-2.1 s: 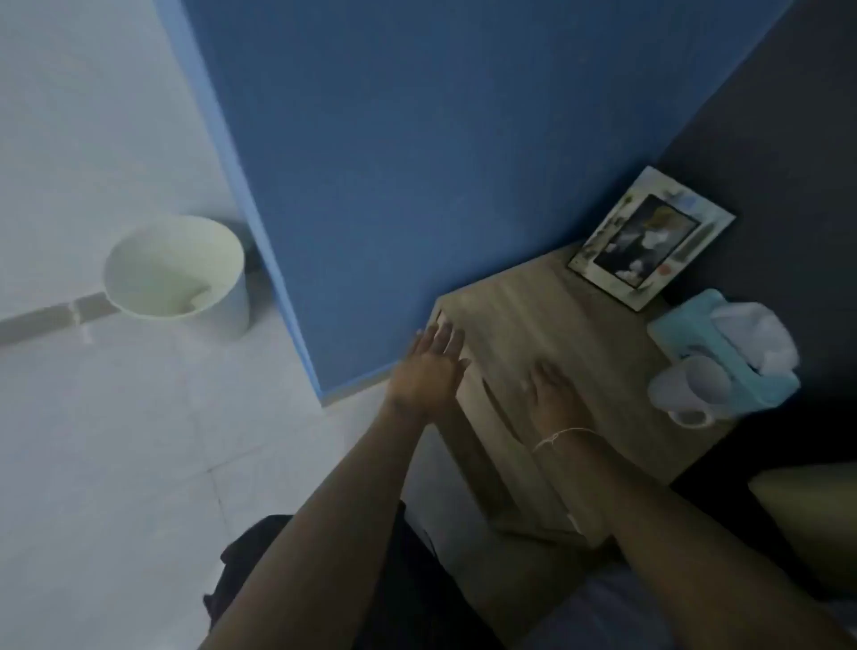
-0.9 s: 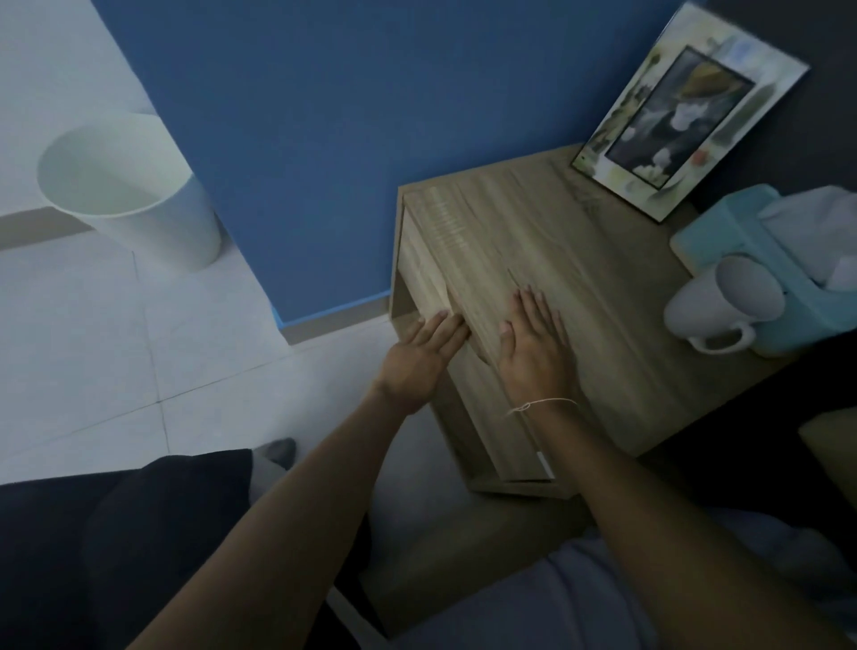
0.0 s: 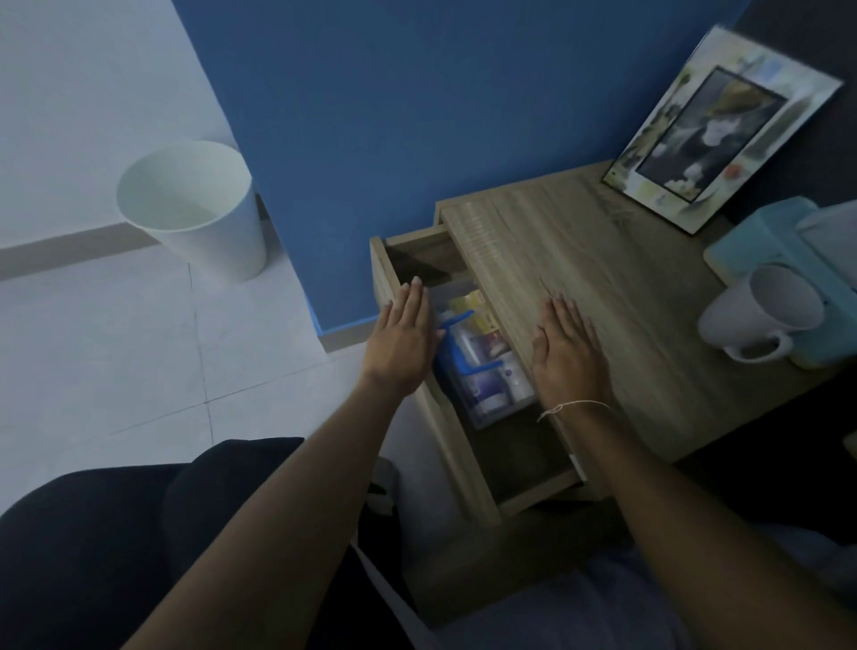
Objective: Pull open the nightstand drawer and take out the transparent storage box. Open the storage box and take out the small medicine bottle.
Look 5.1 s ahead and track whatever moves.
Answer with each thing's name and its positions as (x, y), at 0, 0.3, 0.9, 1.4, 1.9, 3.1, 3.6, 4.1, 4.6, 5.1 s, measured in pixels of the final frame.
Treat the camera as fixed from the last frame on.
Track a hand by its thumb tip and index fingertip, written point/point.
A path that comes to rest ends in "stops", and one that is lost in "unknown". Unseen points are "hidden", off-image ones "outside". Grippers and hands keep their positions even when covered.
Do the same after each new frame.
wooden nightstand drawer: (462, 379) (461, 384) (438, 388) stops
transparent storage box with blue handle: (479, 354) (479, 354) (479, 354) (479, 354) (418, 352) (547, 273) (570, 273) (576, 239) (577, 213) (574, 217)
left hand: (440, 326)/(425, 286) (422, 324)/(412, 280) (361, 337)/(349, 298) (398, 312)/(381, 274) (435, 302)/(406, 291) (513, 218)/(477, 191) (524, 229)/(500, 183) (534, 247)/(531, 201) (552, 212)/(546, 169) (540, 251)/(518, 202)
right hand: (542, 330)/(550, 300) (542, 330)/(550, 301) (543, 329)/(552, 299) (456, 357)/(478, 317) (390, 431)/(454, 350) (549, 354)/(593, 223) (562, 343)/(617, 248) (586, 276)/(627, 242) (597, 243)/(635, 210) (612, 300)/(669, 279)

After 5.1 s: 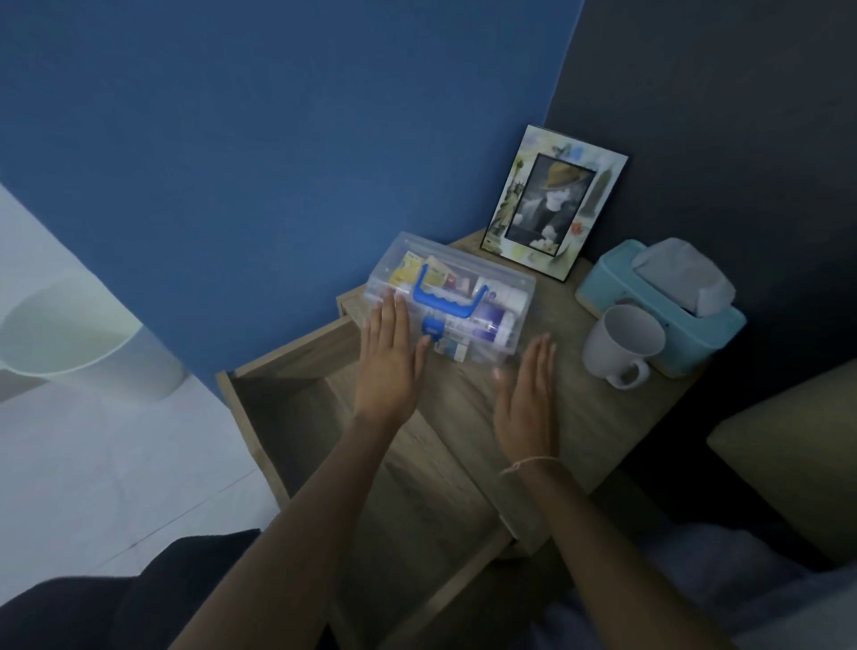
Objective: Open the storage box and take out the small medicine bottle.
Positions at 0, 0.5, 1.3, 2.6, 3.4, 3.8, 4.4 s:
left hand: (425, 336)/(398, 297) (432, 330)/(430, 332) (427, 314)/(430, 330) (390, 279)/(369, 228) (411, 250)/(398, 222) (414, 275)/(398, 237) (452, 283)/(466, 284)
right hand: (496, 367)/(539, 337) (479, 409)/(511, 375) (480, 409)/(511, 376) (533, 292)/(554, 267) (503, 254)/(550, 231) (513, 286)/(553, 254) (490, 379)/(529, 344)

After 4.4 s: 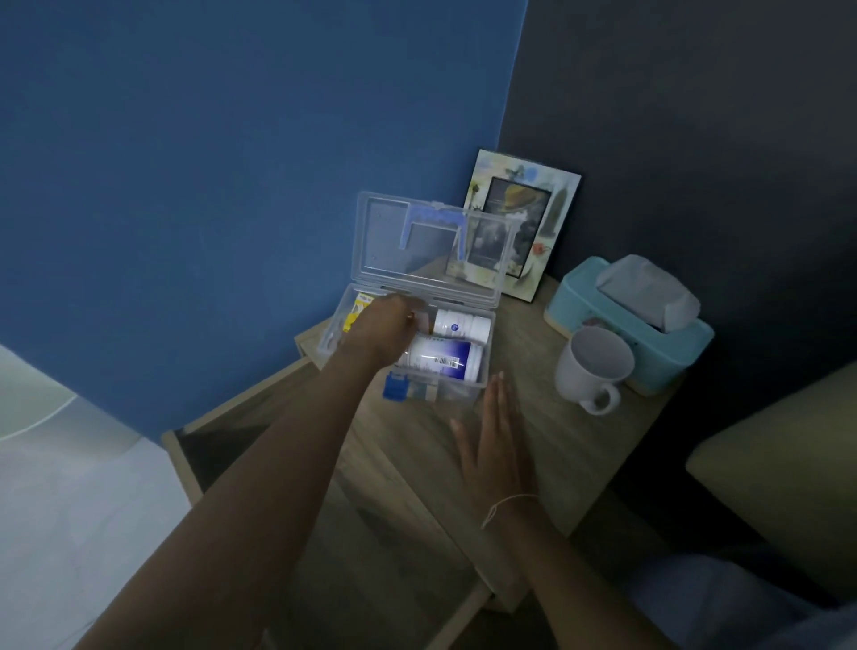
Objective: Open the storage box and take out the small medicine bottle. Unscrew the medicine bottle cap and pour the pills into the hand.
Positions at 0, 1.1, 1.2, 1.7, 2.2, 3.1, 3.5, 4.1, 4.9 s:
small clear medicine bottle: hidden (400, 408) (411, 466) (457, 533) (480, 529) (501, 495) (510, 482) (503, 487) (494, 494)
pink bottle cap: hidden (412, 396) (424, 451) (470, 511) (489, 511) (504, 472) (510, 457) (488, 453) (501, 474)
left hand: (409, 318)/(425, 317) (421, 411)/(404, 366) (433, 472)/(422, 417) (481, 542)/(484, 494) (503, 535)/(476, 499) (520, 477)/(472, 477) (515, 479)/(504, 459) (498, 464)/(470, 456) (507, 491)/(501, 453)
right hand: (456, 418)/(494, 376) (490, 436)/(490, 415) (486, 462)/(471, 453) (483, 498)/(448, 506) (500, 496)/(462, 497) (503, 453)/(463, 454) (522, 434)/(498, 444) (495, 437)/(480, 445) (512, 454)/(479, 459)

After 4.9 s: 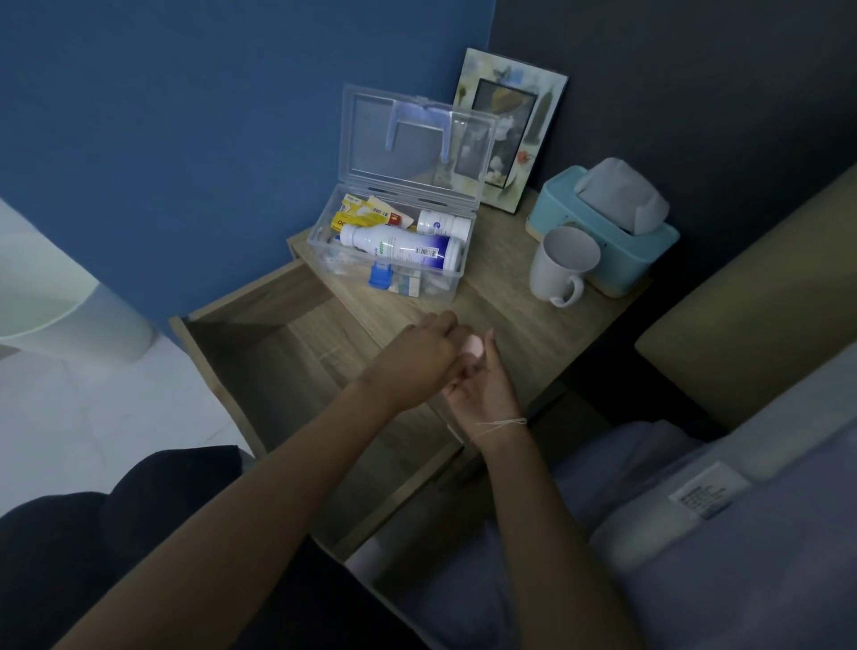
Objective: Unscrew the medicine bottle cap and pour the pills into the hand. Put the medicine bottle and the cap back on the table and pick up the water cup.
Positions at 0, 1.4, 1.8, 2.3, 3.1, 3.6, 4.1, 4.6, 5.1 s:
small clear medicine bottle: (463, 362) (471, 378) (478, 388) stops
pink bottle cap: (471, 347) (440, 365) (444, 375) stops
white mug: (564, 264) (564, 264) (564, 264) (564, 264) (547, 274) (507, 314) (506, 333) stops
left hand: (474, 354)/(472, 328) (440, 372)/(440, 355) (441, 383)/(443, 370) (433, 340)/(440, 312) (426, 337)/(430, 303) (427, 336)/(430, 304) (426, 336)/(430, 305) (394, 302)/(393, 263) (358, 151)/(331, 132)
right hand: (481, 330)/(452, 335) (456, 378)/(467, 368) (462, 391)/(474, 374) (520, 314)/(565, 294) (535, 294)/(543, 309) (499, 341)/(512, 362) (489, 362)/(519, 366) (480, 294)/(521, 262) (461, 144)/(506, 125)

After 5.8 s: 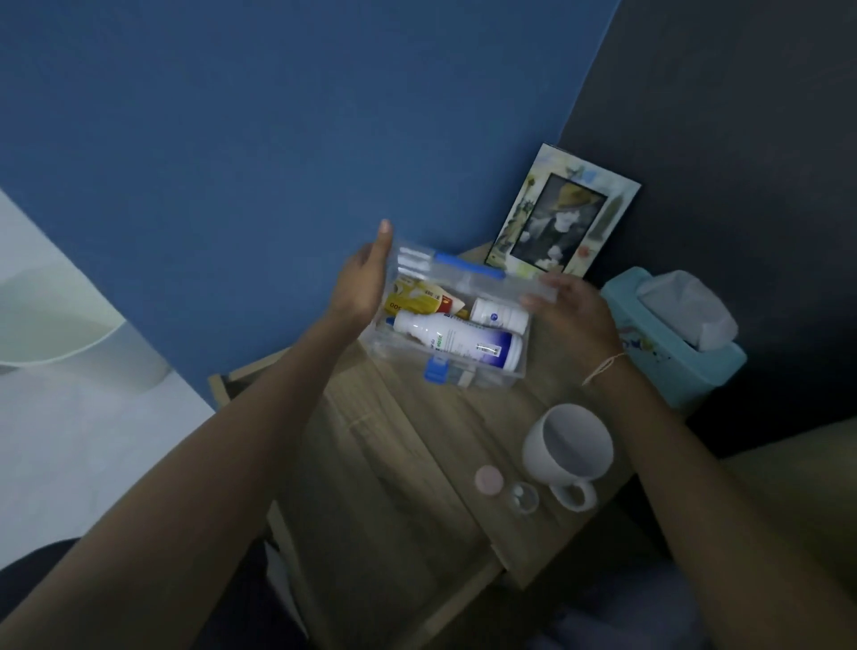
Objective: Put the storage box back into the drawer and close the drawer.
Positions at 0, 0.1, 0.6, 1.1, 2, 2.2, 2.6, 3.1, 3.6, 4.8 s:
transparent storage box with blue handle: (453, 319) (453, 320) (454, 326) (454, 328) (452, 327) (451, 325) (451, 324) (447, 324) (427, 335) (336, 468)
left hand: (388, 226)/(399, 248) (410, 264)/(397, 271) (419, 317)/(383, 276) (426, 342)/(414, 295) (439, 354)/(435, 322) (439, 362)/(432, 325) (437, 373)/(425, 332) (396, 325)/(341, 319) (393, 329)/(354, 324) (306, 439)/(282, 439)
right hand: (520, 298)/(534, 281) (504, 339)/(517, 296) (494, 367)/(516, 309) (494, 365)/(516, 305) (496, 365)/(517, 305) (495, 365)/(515, 304) (496, 365)/(516, 304) (493, 296)/(508, 273) (463, 309)/(479, 303) (355, 461)/(374, 440)

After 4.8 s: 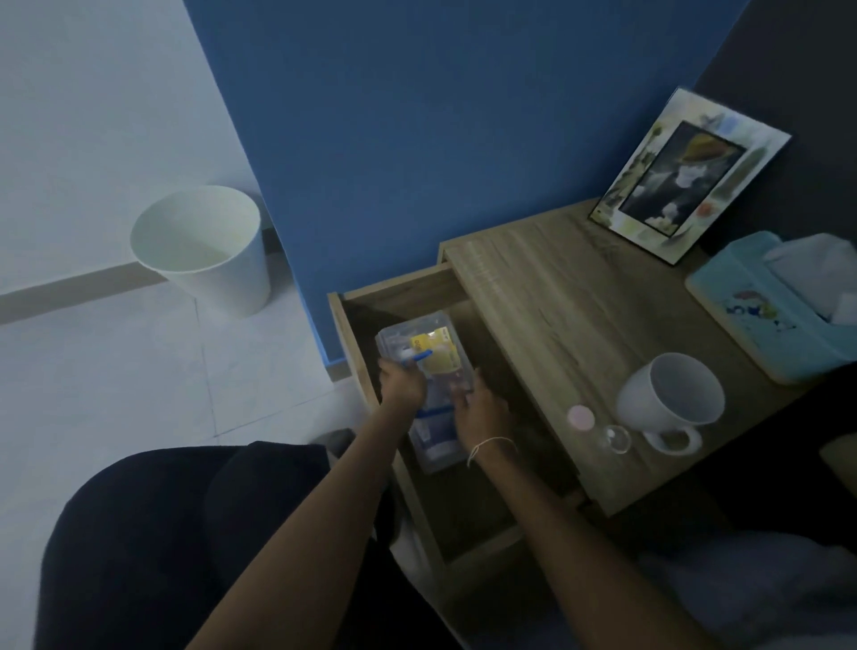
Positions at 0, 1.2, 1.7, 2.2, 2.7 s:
wooden nightstand drawer: (449, 413) (449, 413) (451, 413) (474, 414) (495, 392)
left hand: (411, 357)/(386, 357) (430, 379)/(418, 337) (368, 329)/(332, 311) (402, 316)/(375, 295) (445, 311)/(449, 295)
right hand: (452, 383)/(467, 369) (446, 396)/(462, 361) (506, 300)/(514, 274) stops

